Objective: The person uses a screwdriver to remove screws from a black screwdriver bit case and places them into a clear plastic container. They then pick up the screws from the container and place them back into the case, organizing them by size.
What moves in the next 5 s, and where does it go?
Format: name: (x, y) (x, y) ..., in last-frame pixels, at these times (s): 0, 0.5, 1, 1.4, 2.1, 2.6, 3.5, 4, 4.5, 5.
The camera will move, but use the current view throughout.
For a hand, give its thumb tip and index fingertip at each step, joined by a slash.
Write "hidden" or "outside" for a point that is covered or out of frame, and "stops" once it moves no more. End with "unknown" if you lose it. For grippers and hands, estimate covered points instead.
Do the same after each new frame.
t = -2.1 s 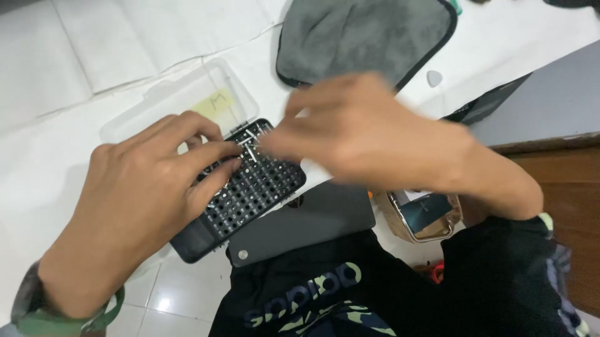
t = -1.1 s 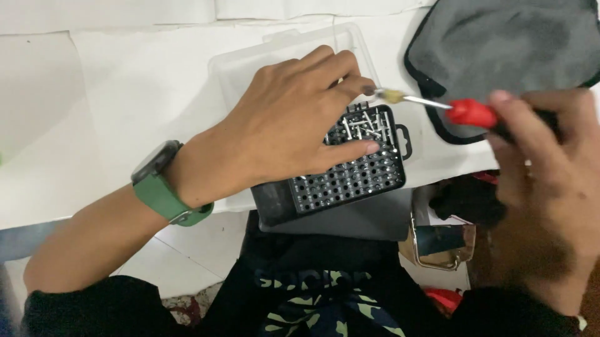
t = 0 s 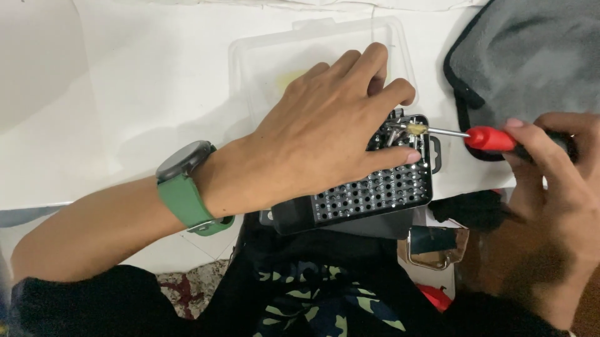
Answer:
red and black screwdriver: (489, 139) (495, 138) (507, 112) (503, 81) (483, 45) (466, 35) (469, 47) (490, 31) (482, 43) (482, 43)
bunch of silver screwdriver bits: (396, 131) (396, 125) (407, 91) (406, 58) (377, 19) (356, 31) (369, 45) (365, 34) (366, 35) (365, 40)
left hand: (413, 156)/(401, 98) (418, 149)/(411, 116) (432, 114)/(432, 98) (413, 82)/(394, 108) (378, 31)/(367, 68) outside/(383, 27) (395, 57)/(388, 84) (377, 39)/(368, 75) (376, 49)/(353, 86) (376, 53)/(351, 87)
right hand: (511, 145)/(514, 115) (514, 144)/(520, 116) (527, 123)/(536, 91) (533, 98)/(533, 58) (508, 83)/(513, 32) (494, 62)/(497, 14) (502, 66)/(501, 25) (505, 81)/(522, 33) (425, 146)/(430, 113) (419, 137)/(424, 116)

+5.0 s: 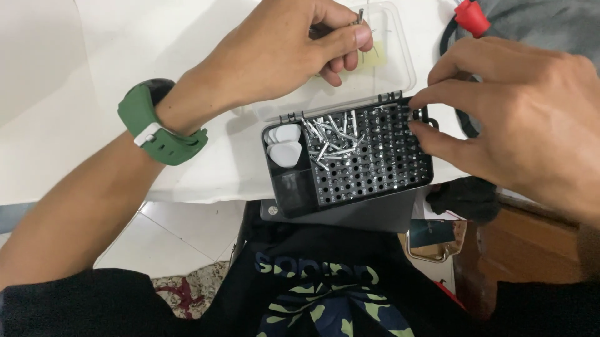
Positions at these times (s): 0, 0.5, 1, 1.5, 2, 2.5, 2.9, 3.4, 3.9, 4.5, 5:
bunch of silver screwdriver bits: (358, 21) (359, 22) (358, 21) (359, 24) (362, 24) (359, 24) (351, 10) (355, 25) stops
small metal screwdriver bit: (389, 107) (389, 107) (389, 107) (389, 107) (389, 107) (389, 107) (389, 107) hidden hidden hidden (406, 53)
right hand: (414, 121)/(418, 100) (415, 120)/(422, 97) (417, 122)/(425, 103) (419, 139)/(421, 108) (419, 123)/(427, 102) (424, 62)/(428, 66) (397, 30)/(411, 38) (416, 100)/(411, 81) (401, 106)/(408, 102) (411, 98)/(428, 110) (414, 71)/(414, 50)

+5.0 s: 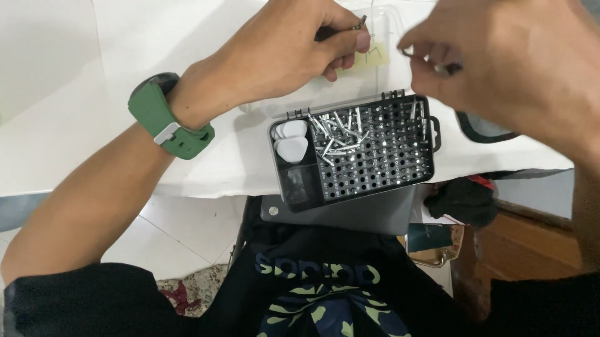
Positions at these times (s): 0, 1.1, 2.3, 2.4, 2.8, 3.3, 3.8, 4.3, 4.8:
small metal screwdriver bit: (407, 52) (389, 27) stops
small metal screwdriver bit: (422, 110) (422, 110) (430, 117) (430, 117) (424, 117) (376, 25) (376, 25) (376, 25) hidden
small metal screwdriver bit: (412, 110) (412, 110) (412, 110) (412, 110) (412, 110) (412, 110) (416, 109) (420, 108) (406, 36)
left hand: (370, 38)/(339, 72) (364, 41)/(343, 68) (367, 40)/(347, 64) (365, 40)/(348, 63) (365, 41)/(350, 66) (367, 42)/(346, 71) stops
right hand: (415, 70)/(415, 50) (437, 135)/(431, 119) (446, 124)/(434, 107) (444, 118)/(439, 111) (431, 121)/(436, 106) (418, 39)/(419, 24) (424, 127)/(421, 100) (422, 116)/(420, 91) (409, 46)/(418, 40)

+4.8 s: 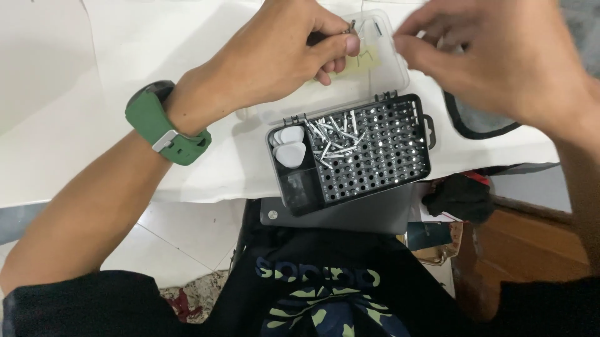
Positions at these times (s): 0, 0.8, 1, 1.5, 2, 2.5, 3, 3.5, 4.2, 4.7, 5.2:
small metal screwdriver bit: (396, 37) (366, 27) stops
left hand: (359, 42)/(338, 73) (357, 41)/(341, 68) (358, 41)/(339, 68) (353, 41)/(331, 69) (346, 40)/(337, 60) (341, 38)/(342, 56) (341, 41)/(341, 55) (348, 44)/(345, 58) (348, 44)/(339, 63) (349, 47)/(317, 69) (353, 52)/(329, 83)
right hand: (399, 46)/(407, 41) (424, 134)/(410, 94) (425, 127)/(411, 88) (427, 127)/(404, 90) (426, 126)/(404, 89) (426, 113)/(408, 83) (430, 117)/(412, 85) (428, 114)/(411, 88) (426, 118)/(407, 85) (440, 99)/(419, 84) (462, 57)/(467, 18)

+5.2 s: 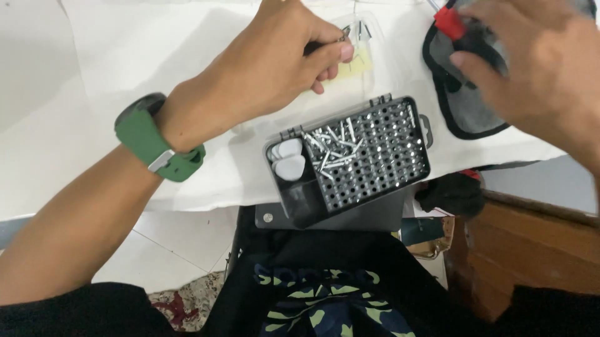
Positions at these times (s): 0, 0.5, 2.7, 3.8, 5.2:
left hand: (353, 51)/(329, 82) (351, 44)/(323, 77) (391, 36)/(392, 6) (242, 34)/(263, 58) outside
right hand: (460, 54)/(465, 14) (428, 55)/(431, 11) outside/(587, 63) (392, 38)/(341, 26) (387, 1)/outside

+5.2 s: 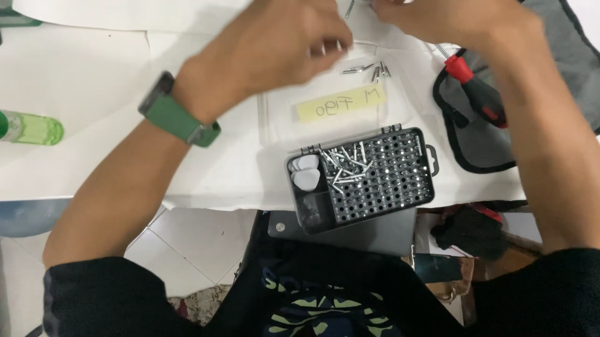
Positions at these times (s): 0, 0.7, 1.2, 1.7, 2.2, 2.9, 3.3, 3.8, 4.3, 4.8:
left hand: (342, 50)/(347, 53) (330, 50)/(320, 68) (322, 45)/(317, 70) (322, 44)/(315, 70) (341, 47)/(312, 72) (342, 51)/(317, 69) (347, 59)/(330, 69) (331, 49)/(319, 68) (320, 52)/(318, 80) (321, 61)/(326, 74)
right hand: (399, 57)/(384, 48) (390, 81)/(378, 85) (390, 86)/(378, 69) (403, 78)/(392, 58) (393, 86)/(376, 58) (387, 78)/(378, 54) (395, 92)/(374, 69) (396, 94)/(392, 78) (397, 53)/(395, 53) (385, 64)/(379, 57)

